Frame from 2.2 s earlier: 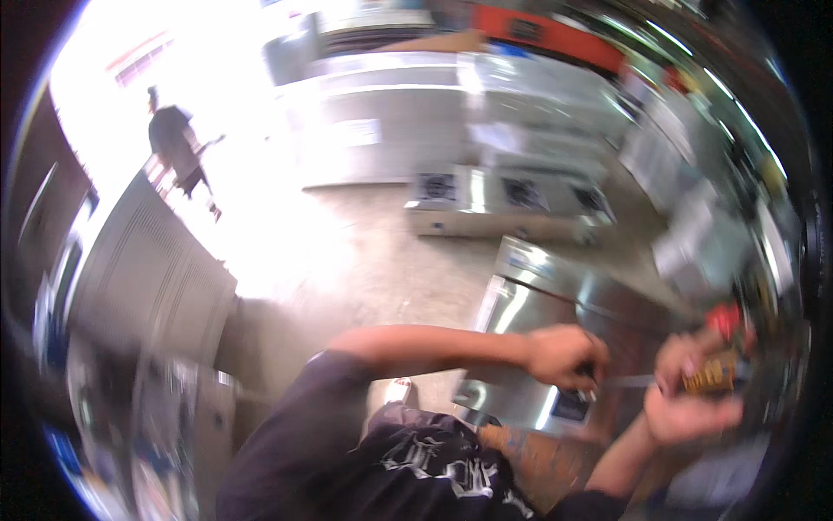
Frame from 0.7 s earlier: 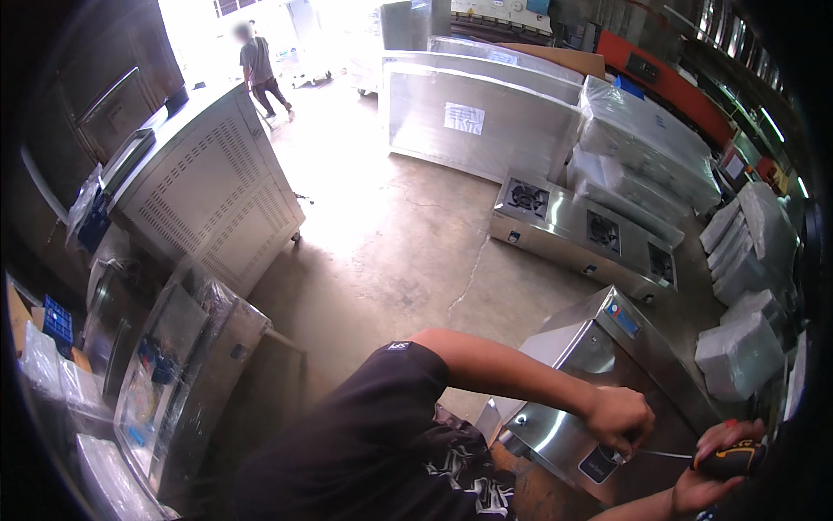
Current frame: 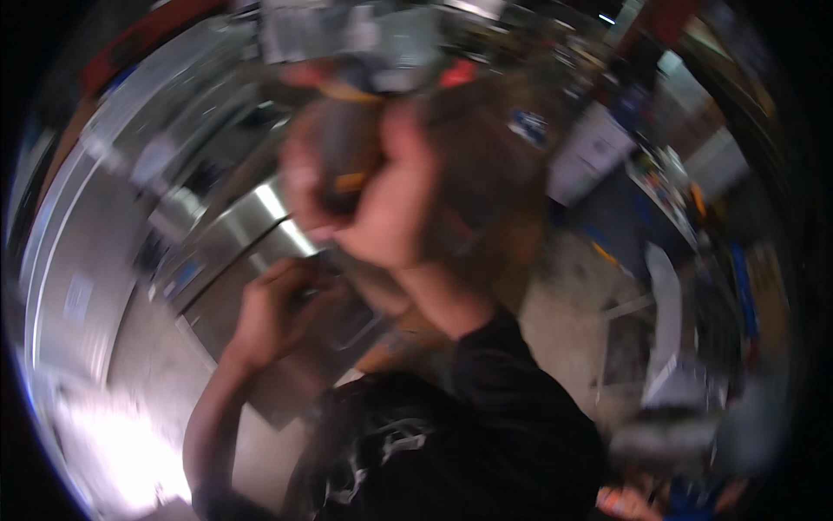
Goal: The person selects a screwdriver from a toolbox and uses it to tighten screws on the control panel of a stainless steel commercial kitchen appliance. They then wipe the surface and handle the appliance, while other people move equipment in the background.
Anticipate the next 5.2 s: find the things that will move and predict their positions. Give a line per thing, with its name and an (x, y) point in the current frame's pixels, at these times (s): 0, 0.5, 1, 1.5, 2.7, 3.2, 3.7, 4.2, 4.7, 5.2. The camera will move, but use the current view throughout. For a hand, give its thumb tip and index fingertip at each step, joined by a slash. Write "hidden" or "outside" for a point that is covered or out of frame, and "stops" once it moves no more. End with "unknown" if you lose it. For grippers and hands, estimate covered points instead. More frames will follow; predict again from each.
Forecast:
gray and yellow screwdriver: (346, 163) (424, 150) (454, 155) (443, 166) (467, 199) (432, 203) (383, 156) (387, 166) (413, 157) (436, 171)
left hand: (330, 299)/(327, 286) (338, 288)/(331, 274) (342, 303)/(331, 273) (341, 303)/(332, 274) (344, 304)/(335, 276) (345, 302)/(339, 273) (346, 300)/(338, 272) (346, 302)/(339, 273) (334, 292)/(337, 271) (321, 294)/(322, 279)
right hand: (450, 95)/(320, 73) (524, 83)/(432, 24) (541, 105)/(481, 55) (530, 116)/(465, 64) (583, 193)/(515, 99) (590, 183)/(464, 61) (509, 88)/(337, 36) (514, 119)/(370, 47) (476, 99)/(424, 90) (524, 122)/(458, 94)

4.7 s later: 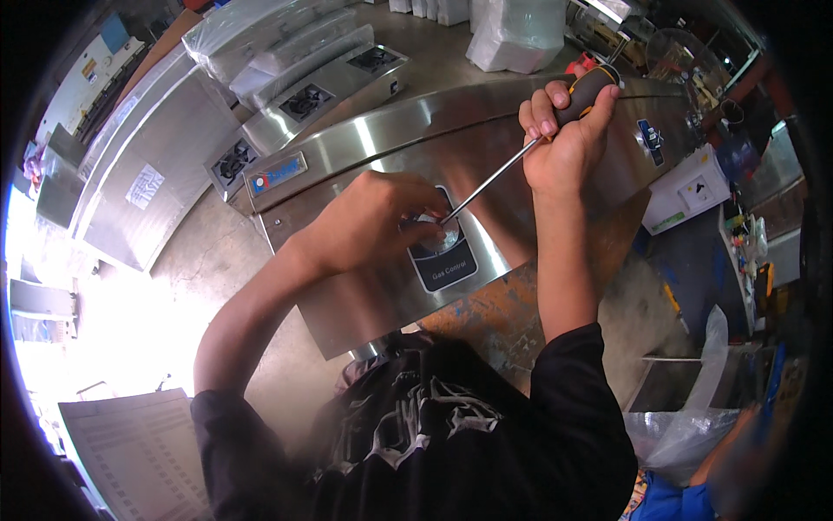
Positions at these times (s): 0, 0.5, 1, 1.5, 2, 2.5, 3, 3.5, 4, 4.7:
gray and yellow screwdriver: (549, 128) (572, 147) (555, 184) (541, 155) (562, 166) (557, 164) (604, 189) (614, 224) (595, 335) (579, 445)
left hand: (433, 235)/(443, 215) (419, 233)/(425, 219) (416, 249)/(422, 234) (416, 254)/(422, 238) (416, 256)/(420, 240) (418, 257)/(421, 244) (411, 258)/(423, 244) (392, 259)/(406, 247) (314, 353)/(331, 338) (506, 423)/(507, 420)
right hand: (623, 91)/(573, 66) (667, 129)/(609, 80) (701, 194)/(585, 66) (625, 102)/(579, 96) (676, 148)/(611, 83) (666, 146)/(605, 85) (699, 193)/(659, 133) (694, 230)/(663, 179) (642, 337)/(629, 314) (611, 441)/(599, 437)

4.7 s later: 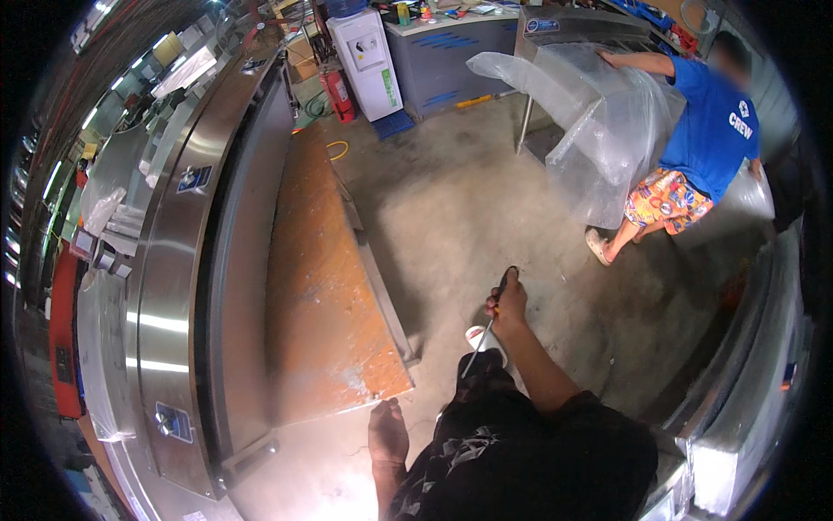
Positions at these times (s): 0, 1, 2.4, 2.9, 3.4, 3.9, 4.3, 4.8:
gray and yellow screwdriver: (495, 314) hidden (450, 13) (437, 9) hidden hidden hidden hidden
left hand: (382, 405)/(384, 402) (406, 88)/(407, 89) (413, 31)/(409, 30) (418, 43)/(413, 45) (410, 53)/(396, 52) (345, 75)/(337, 78) (257, 76)/(242, 77) (255, 82)/(234, 89)
right hand: (513, 268)/(502, 281) (490, 152)/(495, 161) (452, 14)/(454, 12) (446, 12)/(443, 8) (421, 42)/(417, 46) (323, 48)/(318, 52) (243, 75)/(242, 73) (251, 74)/(247, 74)

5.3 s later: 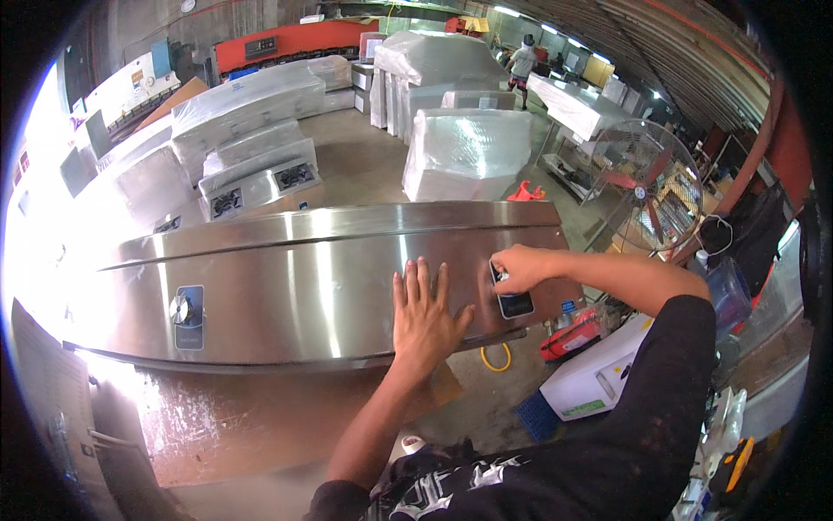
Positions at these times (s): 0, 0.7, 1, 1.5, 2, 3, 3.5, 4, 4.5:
round silver control knob: (181, 309) (181, 309) (181, 309) (181, 309) (181, 309) (196, 306) (198, 309) (199, 313) (173, 293)
round silver control knob: (502, 274) (539, 202) (549, 327) (420, 389) (358, 410) stops
left hand: (471, 307)/(441, 264) (474, 306)/(442, 264) (462, 306)/(440, 271) (315, 366)/(291, 341) (162, 304)/(151, 282) (175, 303)/(161, 282) stops
right hand: (496, 292)/(503, 274) (520, 214)/(529, 201) (539, 355)/(530, 332) (353, 418)/(346, 398) (209, 353)/(206, 308) (197, 316)/(203, 305) (200, 320)/(206, 309) (197, 317)/(202, 311) (167, 297)/(169, 290)

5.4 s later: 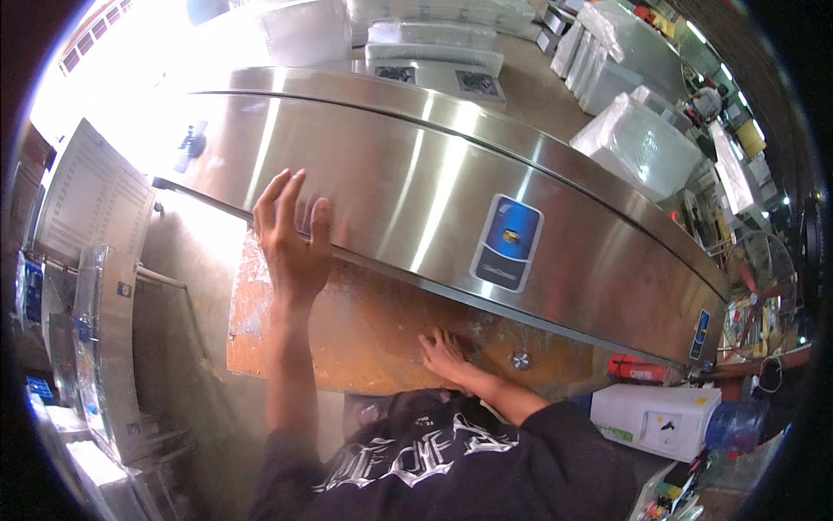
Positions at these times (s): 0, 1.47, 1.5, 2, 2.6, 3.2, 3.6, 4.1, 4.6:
round silver control knob: hidden (147, 83) (152, 90) hidden hidden hidden hidden outside hidden
round silver control knob: (456, 344) (437, 361) (437, 361) (437, 361) (434, 359) (558, 455) (609, 488) (647, 509) hidden
round silver control knob: (521, 361) (521, 361) (521, 361) (521, 361) (519, 365) (596, 462) (624, 498) outside hidden
left hand: (327, 200)/(303, 172) (183, 146)/(183, 125) (184, 147)/(184, 127) (201, 207)/(190, 197) (432, 365)/(447, 349) (557, 408)/(558, 400) (623, 459)/(626, 454) (641, 511)/(649, 508) (642, 517)/(650, 513)
right hand: (425, 357)/(425, 334) (146, 101)/(158, 80) (147, 111)/(162, 92) (392, 365)/(394, 370) (499, 363)/(509, 361) (549, 438)/(558, 428) (593, 494)/(589, 493) (644, 519)/outside (645, 519)/(647, 519)

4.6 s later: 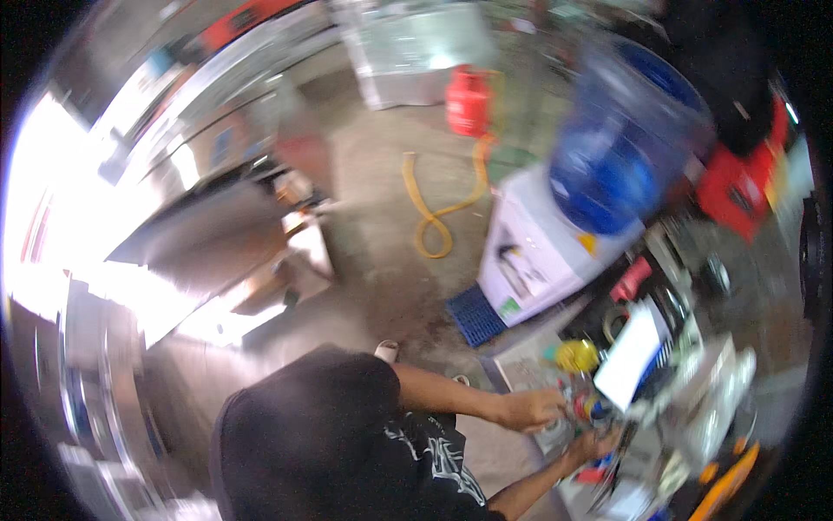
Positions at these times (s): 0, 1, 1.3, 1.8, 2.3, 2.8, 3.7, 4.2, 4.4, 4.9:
long stainless steel gas appliance: (208, 182) (208, 182) (208, 182) (208, 182) (208, 182) (208, 182) (208, 182) (208, 182) (208, 182) (212, 221)
left hand: (544, 423)/(561, 413) (161, 238)/(171, 228) (163, 221)/(174, 216) (172, 204)/(186, 199) (173, 196)/(183, 197) (170, 252)/(181, 249) (105, 325)/(110, 322) (105, 301)/(110, 300) (103, 275)/(108, 274) (100, 218)/(106, 210)
right hand: (603, 425)/(617, 423) (230, 173)/(228, 178) (227, 160)/(237, 158) (229, 158)/(235, 159) (224, 164)/(227, 161) (216, 191)/(212, 208) (107, 263)/(107, 267) (106, 250)/(109, 252) (104, 248)/(109, 252) (108, 244)/(112, 245)

